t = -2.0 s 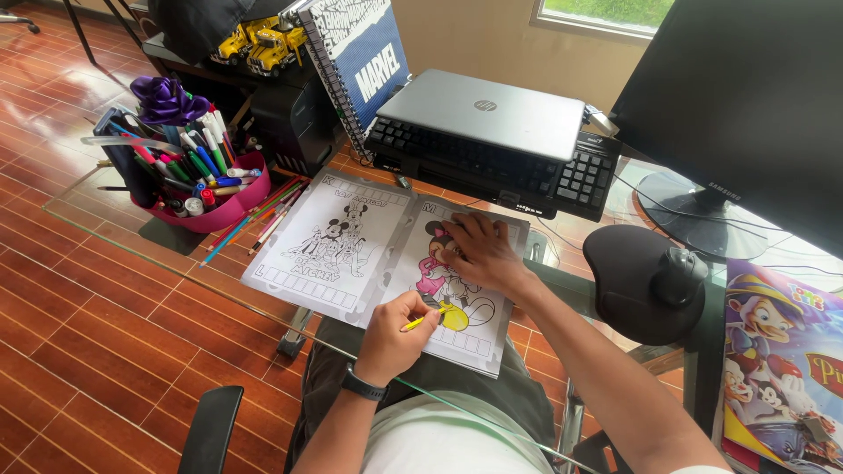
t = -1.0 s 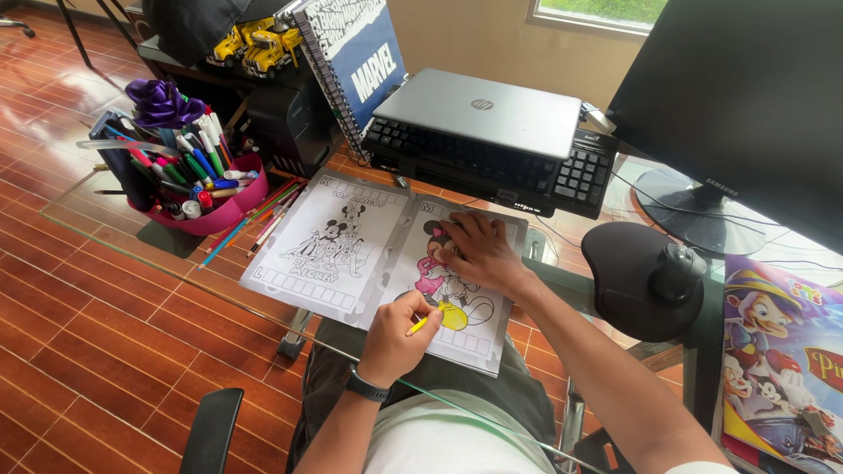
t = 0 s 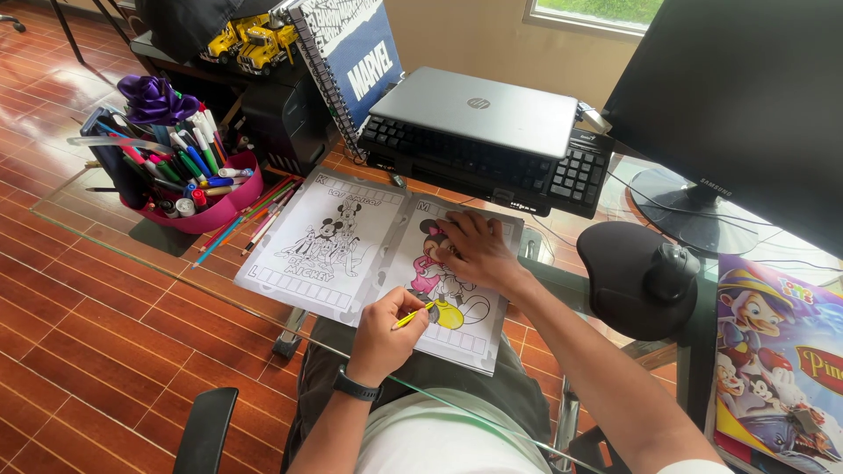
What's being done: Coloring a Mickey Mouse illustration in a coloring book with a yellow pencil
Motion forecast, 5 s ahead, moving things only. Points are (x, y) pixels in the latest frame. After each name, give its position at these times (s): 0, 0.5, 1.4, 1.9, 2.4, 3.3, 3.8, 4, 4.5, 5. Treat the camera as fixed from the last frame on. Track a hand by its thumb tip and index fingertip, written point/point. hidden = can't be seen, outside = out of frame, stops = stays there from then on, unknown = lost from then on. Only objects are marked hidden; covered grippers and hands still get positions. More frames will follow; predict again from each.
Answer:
yellow colored pencil: (411, 316) (413, 319) (412, 319) (410, 316) (416, 330) (416, 329) (417, 328) (418, 327) (422, 335) (419, 327)
left hand: (424, 312)/(424, 310) (423, 315)/(425, 316) (425, 316)/(427, 318) (422, 312)/(423, 313) (431, 324)/(433, 329) (434, 327)/(434, 331) (432, 321)/(434, 327) (433, 323)/(435, 327) (440, 332)/(441, 336) (435, 321)/(435, 326)

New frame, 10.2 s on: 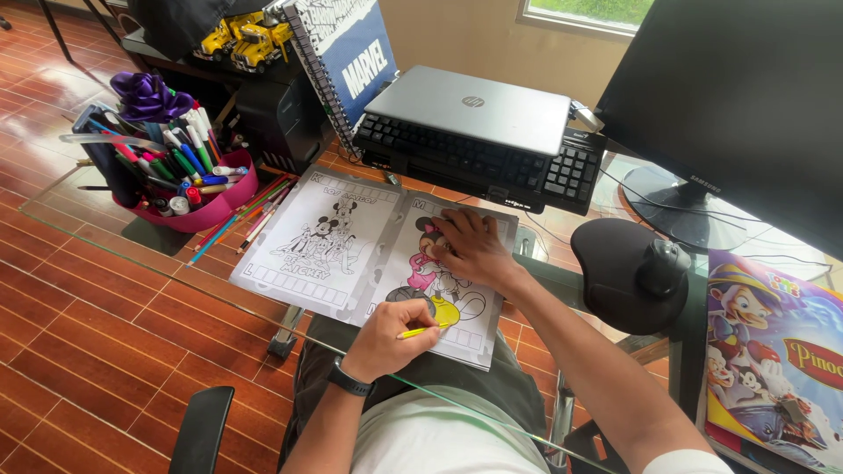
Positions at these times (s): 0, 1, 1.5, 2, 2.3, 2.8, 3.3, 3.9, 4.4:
yellow colored pencil: (419, 332) (407, 325) (409, 326) (428, 296) (430, 281) (437, 285) stops
left hand: (437, 328)/(436, 332) (432, 312)/(433, 310) (439, 317)/(441, 316) (453, 310)/(445, 311) (447, 295)/(441, 298) (457, 302)/(450, 303) (459, 304)/(450, 307) (455, 304)/(442, 303) (453, 301)/(441, 307)

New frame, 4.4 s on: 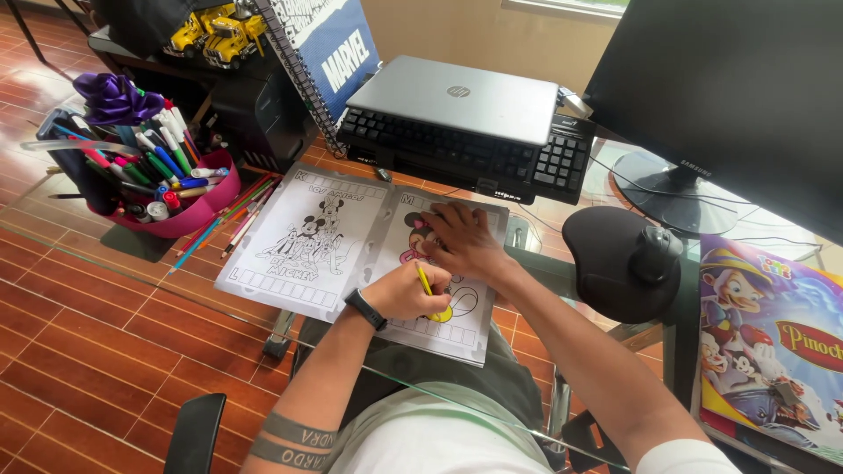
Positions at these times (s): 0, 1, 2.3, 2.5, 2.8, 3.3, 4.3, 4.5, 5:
yellow colored pencil: (427, 286) (423, 283) (446, 335) (447, 327) (443, 302) (454, 286) (456, 280) stops
left hand: (447, 299)/(434, 305) (446, 296)/(434, 302) (488, 314)/(494, 311) (488, 305)/(493, 304) (473, 283)/(479, 281) (477, 248)/(472, 228) (425, 286)/(429, 267) (424, 285)/(428, 268) (474, 245)/(480, 230)
right hand: (425, 246)/(423, 216) (425, 245)/(424, 218) (424, 248)/(424, 217) (425, 247)/(421, 217) (447, 210)/(437, 197) (391, 258)/(382, 238) (404, 250)/(380, 214) stops

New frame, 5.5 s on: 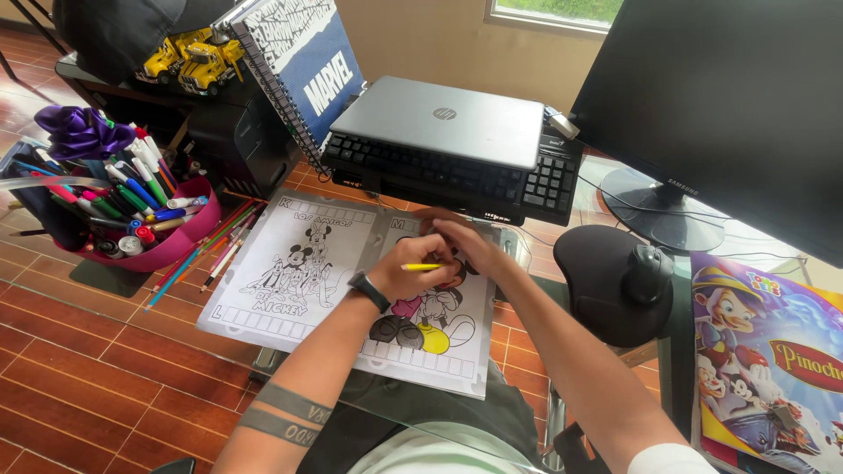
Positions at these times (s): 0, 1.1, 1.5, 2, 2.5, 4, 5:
yellow colored pencil: (424, 267) (426, 301) (426, 304) (428, 302) (431, 299) (451, 303) (443, 300)
left hand: (453, 267)/(449, 263) (446, 325)/(443, 320) (444, 325)/(440, 324) (449, 320)/(444, 321) (453, 318)/(448, 317) (473, 322)/(471, 320) (462, 315)/(459, 314)

